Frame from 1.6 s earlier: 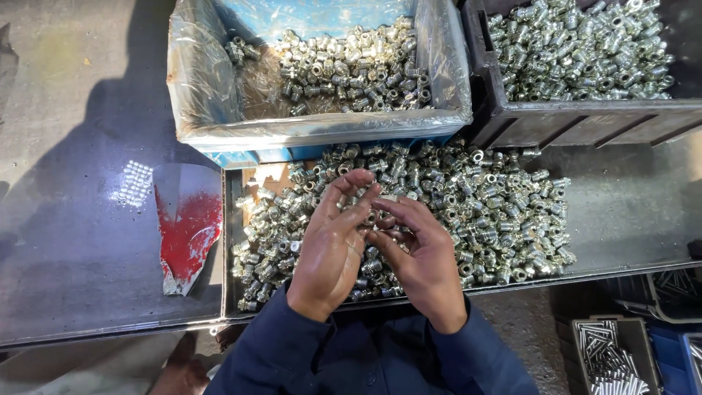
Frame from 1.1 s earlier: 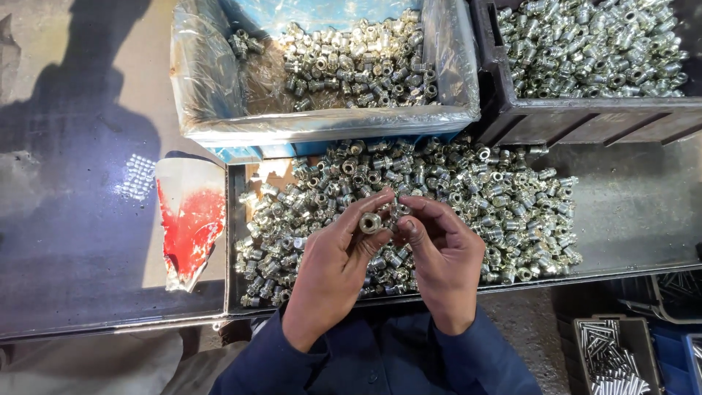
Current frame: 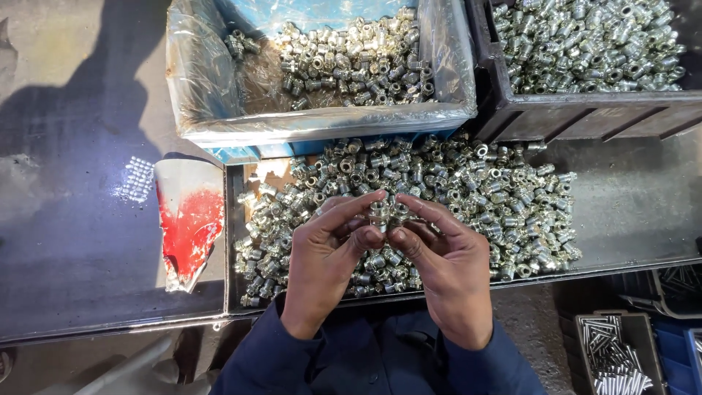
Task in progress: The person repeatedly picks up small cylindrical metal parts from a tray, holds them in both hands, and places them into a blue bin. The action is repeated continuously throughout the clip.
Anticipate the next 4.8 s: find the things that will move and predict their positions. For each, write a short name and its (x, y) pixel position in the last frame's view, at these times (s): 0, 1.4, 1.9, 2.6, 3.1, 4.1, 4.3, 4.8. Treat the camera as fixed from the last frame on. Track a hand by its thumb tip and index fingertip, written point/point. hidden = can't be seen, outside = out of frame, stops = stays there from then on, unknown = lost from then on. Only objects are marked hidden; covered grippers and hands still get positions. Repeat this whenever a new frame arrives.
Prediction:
left hand: (378, 233)/(381, 192) (373, 225)/(378, 197) (375, 198)/(378, 166) (333, 116)/(329, 111) (311, 111)/(315, 119) (153, 256)/(145, 252) (161, 272)/(121, 264) (193, 138)/(196, 128)
right hand: (396, 236)/(401, 199) (401, 230)/(403, 198) (428, 212)/(422, 184) (371, 98)/(387, 83) (383, 105)/(386, 97) (379, 115)/(364, 119) (378, 115)/(364, 117) (366, 72)/(381, 51)

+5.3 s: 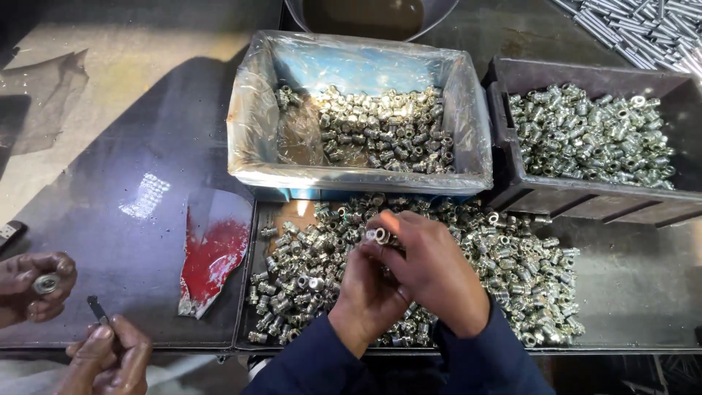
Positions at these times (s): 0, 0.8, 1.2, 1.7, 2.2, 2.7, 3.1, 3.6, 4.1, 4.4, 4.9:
threaded metal fitting: (380, 235) (431, 256) (388, 272) (410, 256) (410, 267) (415, 268) (418, 265) (413, 263) (412, 266) (408, 257) hidden
threaded metal fitting: hidden hidden hidden hidden hidden (362, 279) (358, 276) (353, 275) (352, 276) (356, 267) (364, 256)
left hand: (385, 239)/(395, 238) (383, 240)/(394, 238) (375, 239)/(397, 245) (395, 268)/(400, 255) (413, 293)/(408, 253) (401, 281)/(406, 258) (400, 273)/(401, 252) (395, 274)/(395, 249) (391, 273)/(397, 252) (392, 256)/(402, 244) (383, 256)/(390, 239)
right hand: (367, 249)/(367, 232) (421, 271)/(420, 247) (392, 285)/(385, 257) (403, 270)/(410, 242) (406, 284)/(417, 248) (416, 284)/(419, 257) (415, 279)/(416, 254) (413, 281)/(415, 249) (417, 282)/(415, 253) (420, 265)/(410, 245) (386, 280)/(393, 252)

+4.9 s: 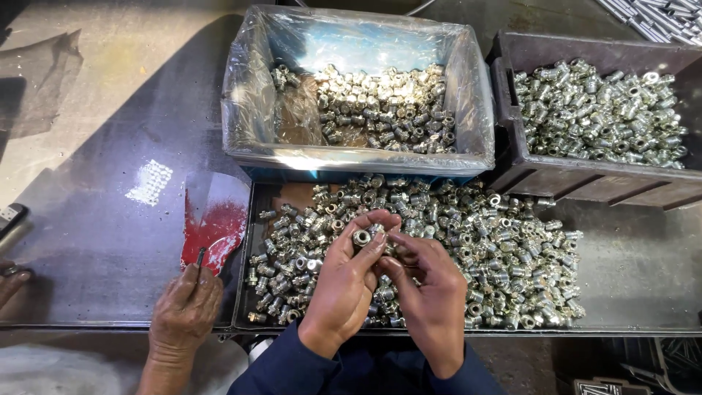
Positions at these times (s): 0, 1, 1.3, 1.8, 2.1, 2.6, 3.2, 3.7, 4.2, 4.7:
threaded metal fitting: (362, 237) (388, 245) (387, 247) (388, 245) (389, 246) (384, 241) (377, 238) hidden hidden hidden
threaded metal fitting: (388, 248) (407, 241) (409, 246) (407, 244) (408, 244) (405, 244) (522, 155) hidden hidden hidden
threaded metal fitting: hidden hidden hidden hidden hidden hidden hidden (392, 235) (407, 237) (418, 237)
left hand: (381, 237)/(388, 219) (406, 267)/(401, 219) (401, 266)/(401, 229) (390, 253)/(393, 223) (389, 251)/(394, 226) (390, 257)/(392, 229) (376, 244)/(379, 226) (399, 253)/(398, 217) (381, 239)/(384, 211) (409, 262)/(409, 230)
right hand: (384, 261)/(392, 233) (404, 258)/(410, 225) (402, 265)/(407, 230) (409, 261)/(410, 230) (410, 258)/(411, 227) (405, 262)/(410, 239) (519, 186)/(532, 153) (395, 251)/(398, 229) (405, 250)/(410, 225) (404, 256)/(418, 219)

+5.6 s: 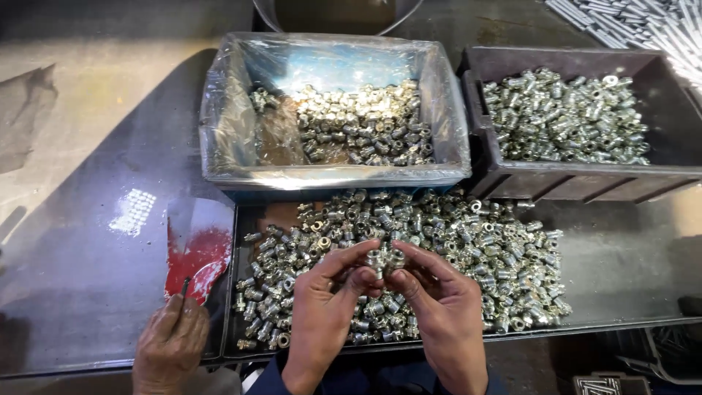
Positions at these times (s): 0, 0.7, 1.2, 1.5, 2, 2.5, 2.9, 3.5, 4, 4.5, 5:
threaded metal fitting: (394, 259) (394, 260) (392, 251) (391, 259) (388, 270) (428, 258) (421, 255) (422, 260) (415, 252) (401, 247) (364, 246)
left hand: (376, 272)/(377, 242) (373, 269)/(378, 242) (373, 264)/(376, 236) (363, 241)/(367, 215) (439, 149)/(443, 124) (355, 142)/(345, 92) (351, 138)/(339, 99) (333, 139)/(335, 122) (335, 143)/(328, 131) (341, 111)/(336, 107) (345, 229)/(357, 237)
right hand: (393, 276)/(397, 243) (397, 274)/(398, 243) (399, 270)/(400, 236) (372, 296)/(370, 259) (389, 273)/(392, 257) (416, 273)/(425, 249) (418, 268)/(421, 235) (430, 273)/(422, 241) (431, 259)/(417, 232) (419, 253)/(402, 236) (368, 259)/(363, 235)

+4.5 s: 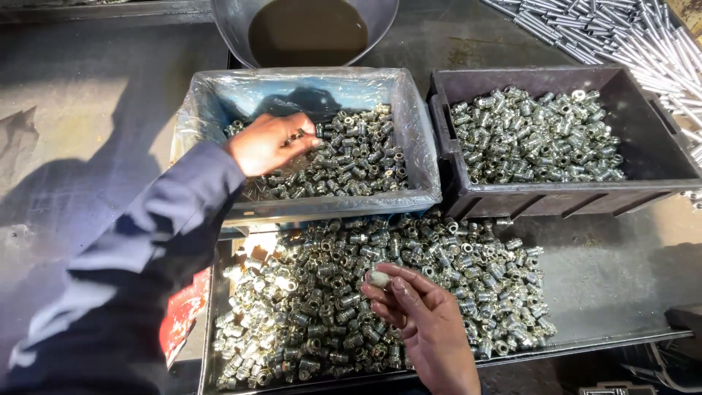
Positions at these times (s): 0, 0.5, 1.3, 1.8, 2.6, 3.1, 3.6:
threaded metal fitting: (378, 279) (340, 279) (361, 286) (364, 287) (363, 283) stops
threaded metal fitting: hidden (313, 294) (340, 292) (343, 290) (344, 286) (334, 286) (341, 285)
left hand: (315, 143)/(312, 138) (319, 265)/(333, 271) (361, 311)/(355, 291) (347, 303)/(350, 271) (339, 299)/(344, 269) (332, 298)/(339, 267) (339, 292)/(344, 264)
right hand: (395, 284)/(380, 267) (343, 294)/(339, 268) (360, 302)/(368, 272) (367, 308)/(370, 275) (366, 304)/(368, 268) (354, 303)/(360, 266) (368, 293)/(367, 262)

